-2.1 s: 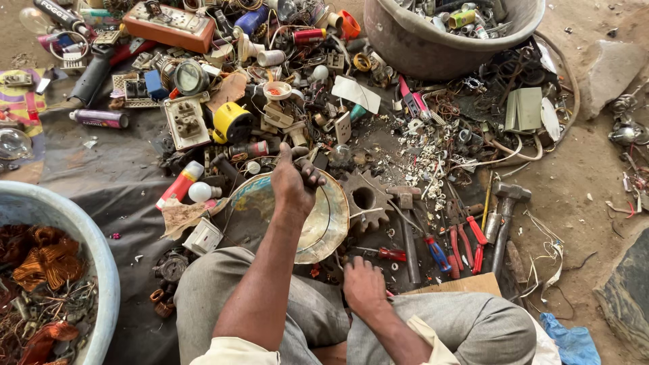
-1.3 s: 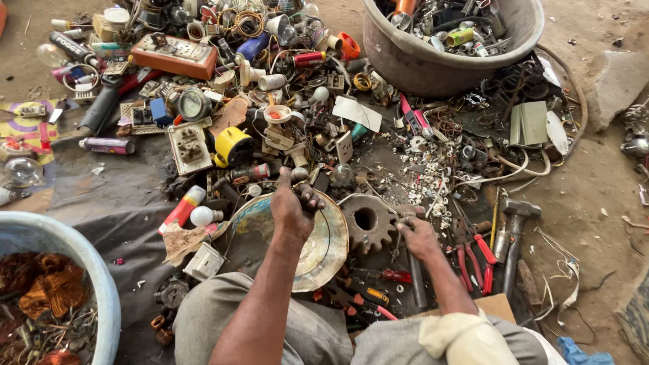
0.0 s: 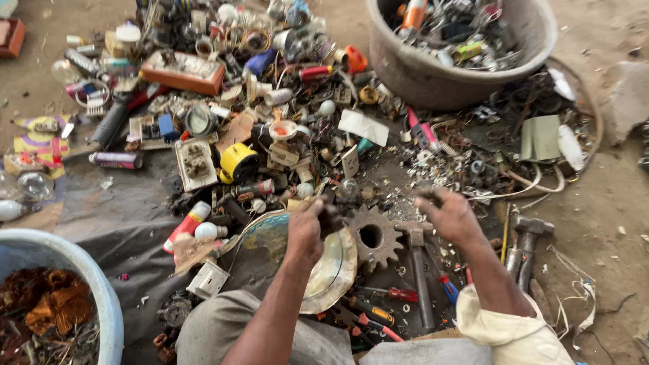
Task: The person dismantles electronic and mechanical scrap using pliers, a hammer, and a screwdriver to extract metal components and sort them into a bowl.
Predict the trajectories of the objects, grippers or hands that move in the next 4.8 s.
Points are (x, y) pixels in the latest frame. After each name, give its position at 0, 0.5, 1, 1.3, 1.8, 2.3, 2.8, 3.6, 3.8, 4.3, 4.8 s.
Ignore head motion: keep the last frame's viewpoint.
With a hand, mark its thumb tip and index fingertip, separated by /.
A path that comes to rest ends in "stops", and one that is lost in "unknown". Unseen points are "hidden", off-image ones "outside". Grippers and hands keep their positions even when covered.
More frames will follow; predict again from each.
torn round printed fabric disc: (312, 262) (311, 265) (314, 270) (314, 272) (315, 272) (308, 273) (307, 275) (306, 271) (325, 276) (324, 271) (337, 284)
thin bent metal wire: (340, 231) (341, 232) (340, 235) (339, 229) (316, 201) (304, 195) (282, 198) (257, 196) (244, 201) (248, 204) (254, 216)
pliers with red and black handles: (363, 321) (363, 321) (363, 321) (363, 321) (374, 324) (397, 302) (348, 266) (338, 260) (335, 278) (327, 312) (347, 336)
left hand: (317, 198)/(327, 197) (300, 189)/(307, 186) (297, 189)/(303, 185) (296, 188)/(302, 183) (287, 186)/(292, 183) (276, 186)/(283, 185) (282, 194)/(289, 194) (262, 191)/(274, 192) (222, 197)/(238, 197) (235, 198)/(239, 199) (240, 214)/(242, 209)
right hand: (415, 204)/(416, 198) (386, 307)/(389, 295) (385, 319)/(387, 307) (382, 323)/(379, 310) (386, 336)/(391, 322) (400, 336)/(391, 292) (346, 288)/(350, 268) (334, 279)/(344, 268) (338, 297)/(332, 292) (332, 339)/(330, 326) outside

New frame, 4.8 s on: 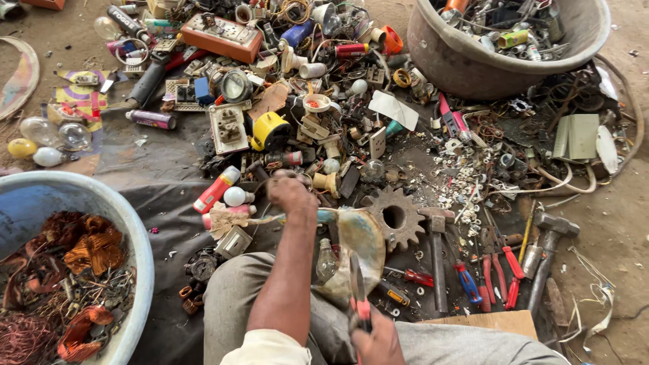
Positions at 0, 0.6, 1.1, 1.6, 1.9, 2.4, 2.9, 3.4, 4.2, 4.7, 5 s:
torn round printed fabric disc: (353, 251) (353, 246) (354, 245) (349, 248) (336, 261) (335, 257) (335, 241) (314, 229) (303, 223) stops
thin bent metal wire: (279, 177) (281, 167) (283, 164) (287, 164) (323, 181) (325, 184) hidden hidden hidden hidden hidden
pliers with red and black handles: (359, 299) (400, 284) (509, 76) (423, 197) (358, 230) (366, 216) (381, 260) (360, 277) stops
left hand: (266, 175)/(269, 169) (272, 158)/(276, 156) (276, 156)/(284, 154) (286, 156)/(289, 153) (315, 171)/(324, 172) (331, 175)/(329, 171) (342, 182)/(338, 197) (357, 194)/(350, 209) (362, 201)/(351, 212) stops
right hand: (360, 330)/(354, 327) (399, 315)/(396, 305) (511, 77)/(500, 68) (427, 222)/(411, 196) (365, 262)/(359, 237) (358, 237)/(373, 210) (381, 280)/(369, 261) (365, 253)/(365, 233) (350, 232)/(347, 233) (345, 235)/(341, 235) (349, 237)/(345, 231)

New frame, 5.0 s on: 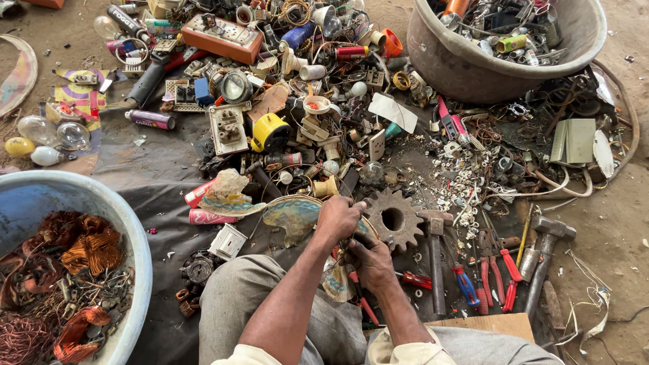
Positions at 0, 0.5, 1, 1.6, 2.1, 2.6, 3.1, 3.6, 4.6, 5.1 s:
torn round printed fabric disc: (304, 227) (302, 221) (304, 223) (308, 228) (314, 231) (428, 209) (343, 188) hidden hidden hidden
left hand: (365, 203)/(355, 216) (364, 195)/(357, 214) (357, 184)/(368, 195) (347, 232)/(342, 232) (334, 181)/(322, 168) (382, 200)/(340, 158) (332, 193)/(329, 179) (130, 184)/(117, 176) (231, 159)/(228, 159) (229, 156)/(223, 153)
right hand: (352, 241)/(347, 235) (376, 236)/(369, 232) (391, 229)/(386, 225) (507, 143)/(488, 143) (360, 217)/(356, 213) (485, 230)/(480, 220) (414, 253)/(422, 230) (352, 212)/(354, 202) (422, 121)/(415, 122) (403, 264)/(399, 252)

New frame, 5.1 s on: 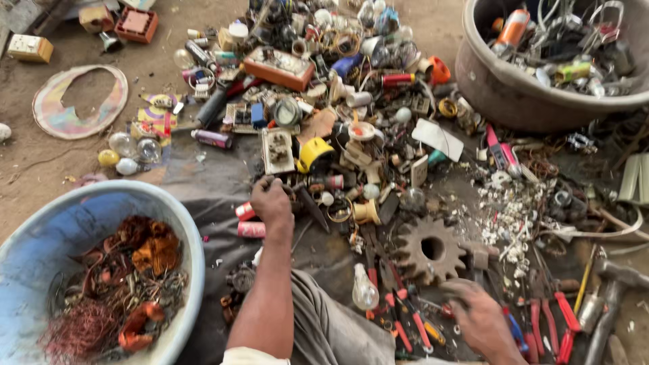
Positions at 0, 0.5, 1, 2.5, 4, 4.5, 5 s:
yellow alarm clock: (314, 155) (314, 155) (314, 155) (314, 155) (314, 155) (325, 151) (443, 279)
left hand: (283, 179)/(278, 176) (301, 192)/(294, 188) (224, 213)/(216, 203) (309, 197)/(315, 198) (285, 178)/(274, 175) (324, 165)/(312, 139) (420, 299)/(448, 300)
right hand: (449, 302)/(445, 289) (421, 296)/(427, 276) (418, 302)/(424, 279) (410, 298)/(412, 275) (421, 290)/(415, 279) (401, 293)/(401, 278) (457, 303)/(443, 254)

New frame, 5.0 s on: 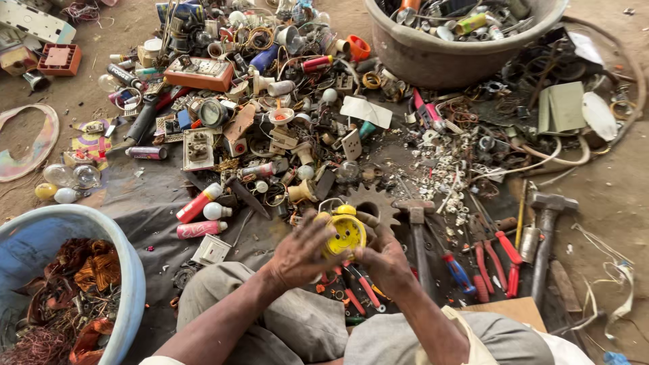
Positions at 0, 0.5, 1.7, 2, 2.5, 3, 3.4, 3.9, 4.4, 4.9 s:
pliers with red and black handles: (348, 276) (348, 276) (348, 276) (348, 276) (348, 276) (348, 276) (347, 277) (356, 260) (317, 272) (315, 270)
yellow alarm clock: (344, 232) (349, 231) (332, 227) (333, 225) (333, 228) (329, 234) (316, 206) (276, 196) (284, 197) (291, 201)
left hand: (340, 258)/(355, 251) (333, 223)/(338, 213) (313, 211)/(318, 199) (314, 211)/(320, 202) (321, 211)/(326, 200) (323, 210)/(324, 206) (300, 189)/(302, 185) (253, 177)/(263, 172) (265, 176)/(276, 178) (275, 178)/(285, 180)
right hand: (357, 251)/(353, 212) (358, 248)/(364, 205) (401, 256)/(417, 248) (410, 259)/(427, 239) (355, 244)/(346, 251) (349, 251)/(347, 249) (364, 290)/(368, 285) (371, 293)/(354, 274) (333, 304)/(314, 281) (330, 301)/(310, 279)

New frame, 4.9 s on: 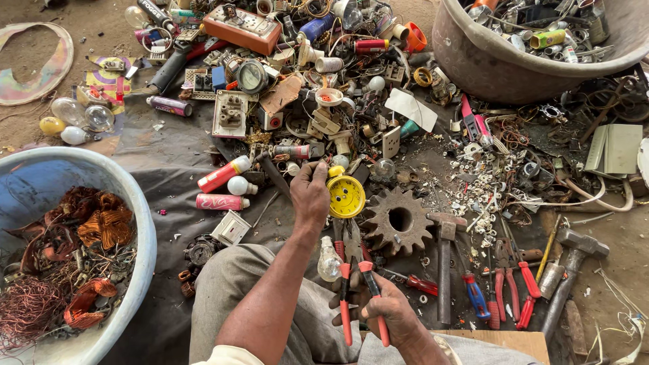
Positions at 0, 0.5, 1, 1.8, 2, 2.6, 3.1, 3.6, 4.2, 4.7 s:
yellow alarm clock: (344, 196) (340, 200) (341, 197) (370, 222) stops
left hand: (321, 164)/(330, 168) (316, 172)/(318, 175) (311, 177)/(316, 180) (346, 195)/(346, 203) stops
right hand: (371, 311)/(347, 282) (366, 290)/(364, 260) (363, 277)/(371, 269) (382, 246)/(374, 245) (380, 246)/(377, 243) (383, 247)/(382, 243) stops

